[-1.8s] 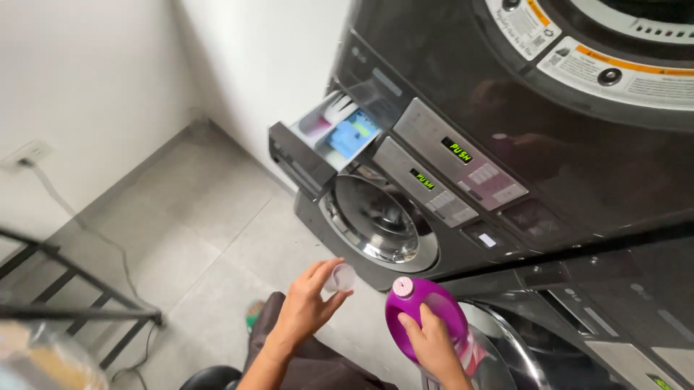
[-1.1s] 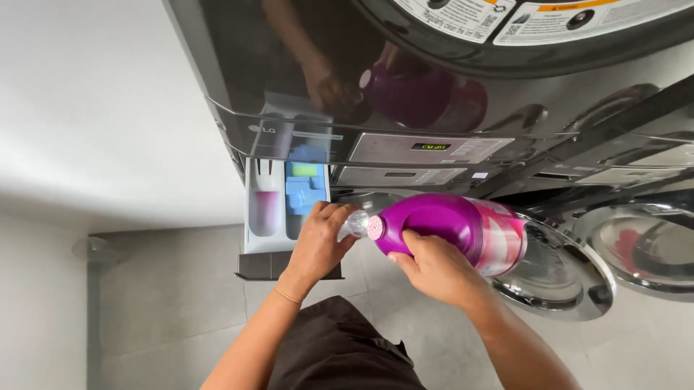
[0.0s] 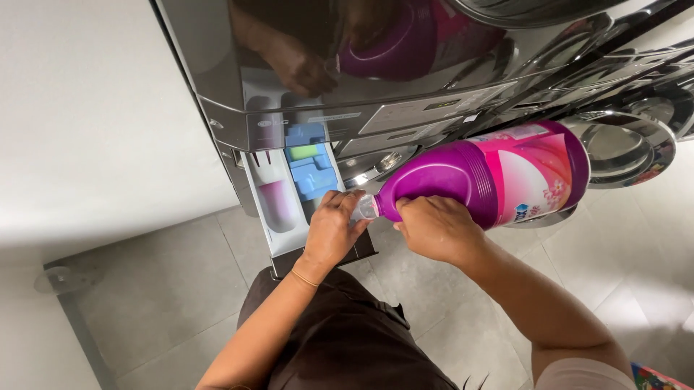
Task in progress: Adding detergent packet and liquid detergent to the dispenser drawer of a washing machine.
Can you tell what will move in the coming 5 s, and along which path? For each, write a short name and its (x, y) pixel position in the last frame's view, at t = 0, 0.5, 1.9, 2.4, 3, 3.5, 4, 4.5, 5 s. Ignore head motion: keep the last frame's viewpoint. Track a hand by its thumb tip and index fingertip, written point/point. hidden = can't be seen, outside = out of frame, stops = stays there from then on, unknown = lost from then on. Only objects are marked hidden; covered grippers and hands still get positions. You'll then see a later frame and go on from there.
purple Zonrox bottle: (488, 179) (487, 166) (499, 149) (497, 151) (498, 146) (496, 147) (488, 160) (433, 196) (421, 215)
small clear measuring cup: (363, 207) (361, 206) (360, 210) (359, 211) (358, 211) (359, 210) (360, 209) (344, 200) (315, 208)
left hand: (366, 221)/(362, 193) (366, 220)/(357, 193) (371, 223)/(357, 194) (370, 223)/(357, 194) (372, 223)/(356, 196) (372, 224)/(356, 197) (372, 222)/(356, 198) (357, 216)/(343, 189) (300, 214)/(308, 193)
right hand: (402, 224)/(406, 222) (402, 214)/(404, 217) (404, 222)/(402, 224) (405, 223)/(402, 224) (404, 222)/(402, 225) (405, 222)/(403, 224) (400, 223)/(403, 223) (395, 222)/(409, 221) (404, 231)/(416, 234)

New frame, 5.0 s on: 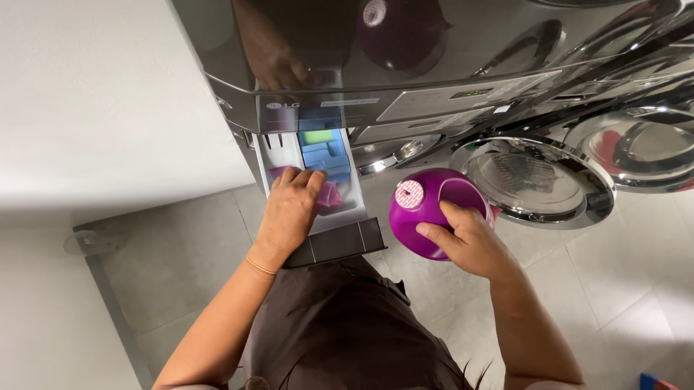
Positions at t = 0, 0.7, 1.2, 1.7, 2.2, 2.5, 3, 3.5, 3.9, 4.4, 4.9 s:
purple Zonrox bottle: (438, 212) (438, 214) (462, 188) (479, 160) (493, 146) (497, 141) (501, 144) (500, 148) (489, 164) (451, 189) (432, 204)
small clear measuring cup: (327, 195) (327, 193) (353, 200) (357, 199) (356, 199) (355, 201) (355, 202) (356, 202) (355, 199) (347, 197) (336, 196)
left hand: (312, 200)/(322, 178) (320, 191)/(333, 178) (356, 216)/(352, 185) (356, 214)/(351, 186) (361, 216)/(352, 187) (361, 216)/(352, 188) (362, 217)/(354, 185) (364, 217)/(355, 185) (363, 215)/(353, 185) (353, 213)/(346, 181) (323, 204)/(331, 189)
right hand: (418, 228)/(431, 232) (412, 230)/(425, 234) (390, 225)/(405, 221) (392, 219)/(397, 215) (399, 215)/(398, 215) (400, 214)/(396, 215) (402, 218)/(398, 219) (404, 219)/(400, 218) (390, 221)/(398, 216) (390, 228)/(406, 222) (396, 227)/(408, 227)

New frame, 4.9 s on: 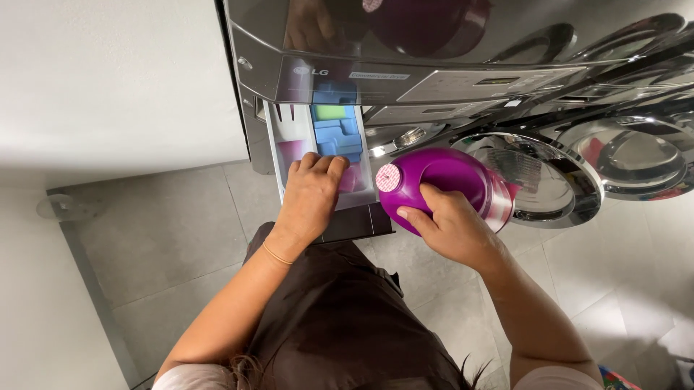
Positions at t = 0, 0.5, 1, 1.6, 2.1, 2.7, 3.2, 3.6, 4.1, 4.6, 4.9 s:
purple Zonrox bottle: (446, 192) (454, 197) (472, 184) (492, 162) (506, 154) (505, 144) (505, 146) (495, 155) (464, 178) (446, 203) (439, 223)
small clear measuring cup: (346, 177) (346, 175) (358, 181) (360, 184) (359, 186) (356, 187) (355, 187) (357, 187) (353, 183) (339, 170) (326, 170)
left hand: (331, 184)/(341, 169) (340, 174)/(352, 169) (349, 198)/(355, 168) (354, 201)/(355, 173) (357, 202)/(357, 173) (358, 202)/(355, 173) (358, 203)/(355, 173) (359, 203)/(355, 173) (357, 201)/(352, 171) (342, 188)/(340, 156) (317, 183)/(327, 162)
right hand: (407, 212)/(419, 213) (405, 217)/(421, 217) (395, 215)/(409, 209) (393, 211)/(401, 202) (401, 208)/(401, 207) (401, 207)/(399, 205) (400, 208)/(398, 207) (388, 207)/(396, 206) (392, 212)/(407, 208) (424, 203)/(432, 211) (433, 229)/(440, 244)

